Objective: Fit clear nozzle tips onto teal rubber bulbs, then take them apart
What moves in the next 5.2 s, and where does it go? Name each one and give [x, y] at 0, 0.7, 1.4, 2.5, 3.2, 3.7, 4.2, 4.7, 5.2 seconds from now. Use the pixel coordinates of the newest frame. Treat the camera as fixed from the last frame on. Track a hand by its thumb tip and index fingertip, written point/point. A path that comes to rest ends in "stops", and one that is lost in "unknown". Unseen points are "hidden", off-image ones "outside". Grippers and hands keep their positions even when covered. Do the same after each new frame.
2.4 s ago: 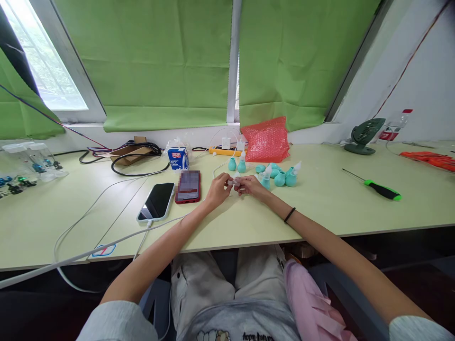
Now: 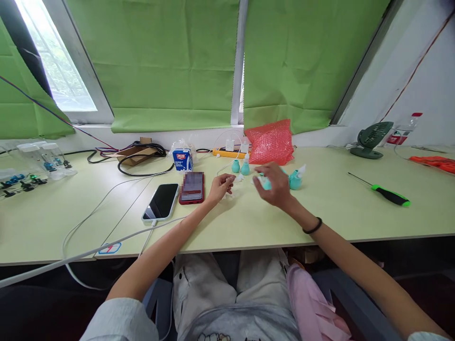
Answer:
teal rubber bulb: [284, 182] [284, 182] [282, 184] [231, 189] [231, 192] [227, 188] [227, 190] [228, 192] [231, 192]
clear nozzle tip: [235, 179] [236, 184] [233, 177] [228, 172] [238, 185] [237, 186] [236, 191] stops
left hand: [235, 178]/[236, 178] [240, 189]/[233, 185] [236, 181]/[233, 176] [232, 171]/[234, 174] [243, 189]/[241, 181] [226, 172]/[229, 188] [227, 176]/[229, 190] [228, 176]/[228, 190] [232, 178]/[230, 190]
right hand: [255, 178]/[253, 172] [286, 178]/[287, 177] [288, 182]/[282, 178] [236, 188]/[234, 187] [240, 180]/[242, 186] [236, 191]/[236, 185] [238, 194]/[232, 192] [236, 196]/[234, 191] [236, 197]/[236, 192]

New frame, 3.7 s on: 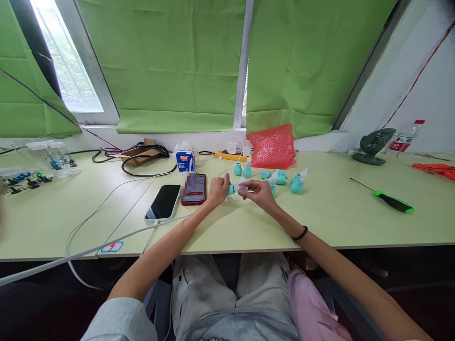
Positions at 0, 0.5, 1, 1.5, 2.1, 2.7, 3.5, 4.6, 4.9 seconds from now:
teal rubber bulb: [230, 189] [230, 192] [231, 194] [234, 195] [230, 189] [227, 179] [227, 181] [218, 177] [217, 177]
left hand: [229, 174]/[232, 190] [230, 178]/[231, 192] [231, 178]/[231, 192] [234, 181]/[233, 193] [233, 174]/[233, 181] [236, 179]/[234, 178] [240, 180]/[235, 181] [231, 176]/[223, 174] [229, 174]/[222, 173]
right hand: [238, 193]/[239, 187] [240, 196]/[235, 194] [238, 199]/[237, 194] [239, 200]/[238, 194] [236, 195]/[236, 190] [240, 187]/[239, 184] [238, 190]/[242, 201] [229, 209]/[222, 203] [232, 202]/[229, 199]

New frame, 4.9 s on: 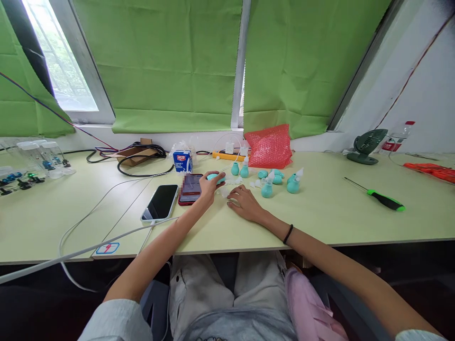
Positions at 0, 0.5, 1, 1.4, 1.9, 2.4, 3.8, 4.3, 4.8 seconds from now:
teal rubber bulb: [214, 177] [212, 176] [220, 185] [220, 189] [222, 189] [223, 190] [227, 185] stops
clear nozzle tip: hidden hidden [231, 186] [239, 177] [236, 178] stops
left hand: [226, 174]/[219, 173] [222, 172]/[215, 172] [228, 177]/[217, 177] [231, 181]/[229, 179] [233, 182]/[231, 182] [235, 182]/[232, 180] [236, 185]/[234, 179] stops
right hand: [229, 202]/[227, 198] [224, 198]/[219, 189] [231, 187]/[229, 185] [241, 172]/[238, 174] [240, 173]/[240, 173] [239, 174]/[241, 176] [239, 176]/[239, 178] stops

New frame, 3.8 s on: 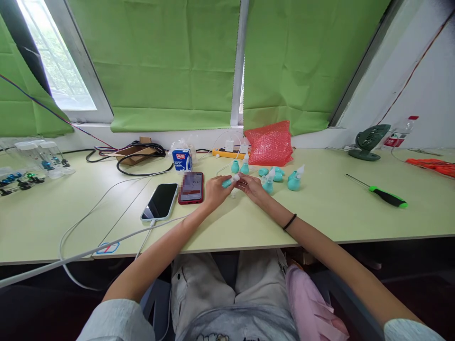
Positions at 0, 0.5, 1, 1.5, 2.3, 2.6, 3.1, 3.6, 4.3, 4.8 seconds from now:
teal rubber bulb: [227, 183] [229, 185] [228, 184] [226, 186] [224, 189] [224, 188] [226, 189] [226, 184] [232, 191] [290, 195]
clear nozzle tip: [235, 178] [235, 179] [236, 179] [235, 180] [236, 178] [236, 177] [236, 177] [237, 178] [244, 178] [299, 176]
left hand: [236, 183]/[234, 177] [234, 183]/[233, 178] [233, 184]/[234, 180] [234, 184]/[234, 181] [235, 180]/[235, 180] [232, 177]/[233, 181] [235, 179]/[237, 182] [237, 182]/[234, 177] [227, 178]/[231, 172] [237, 192]/[241, 187]
right hand: [239, 174]/[238, 176] [238, 174]/[238, 177] [237, 176]/[237, 179] [237, 177]/[237, 179] [238, 170]/[237, 179] [239, 170]/[230, 172] [240, 170]/[234, 176] [240, 170]/[239, 180] [236, 178]/[238, 182] [289, 178]/[296, 182]

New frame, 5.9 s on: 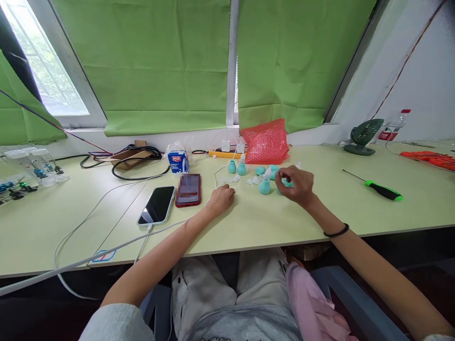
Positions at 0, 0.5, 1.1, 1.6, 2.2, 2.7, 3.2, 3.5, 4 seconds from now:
left hand: [231, 195]/[235, 194] [231, 197]/[235, 196] [224, 193]/[230, 192] [222, 192]/[229, 192] [225, 182]/[224, 178] stops
right hand: [277, 176]/[277, 173] [222, 180]/[217, 180] [227, 184]/[224, 176] [229, 183]/[227, 178] [229, 181]/[229, 178] stops

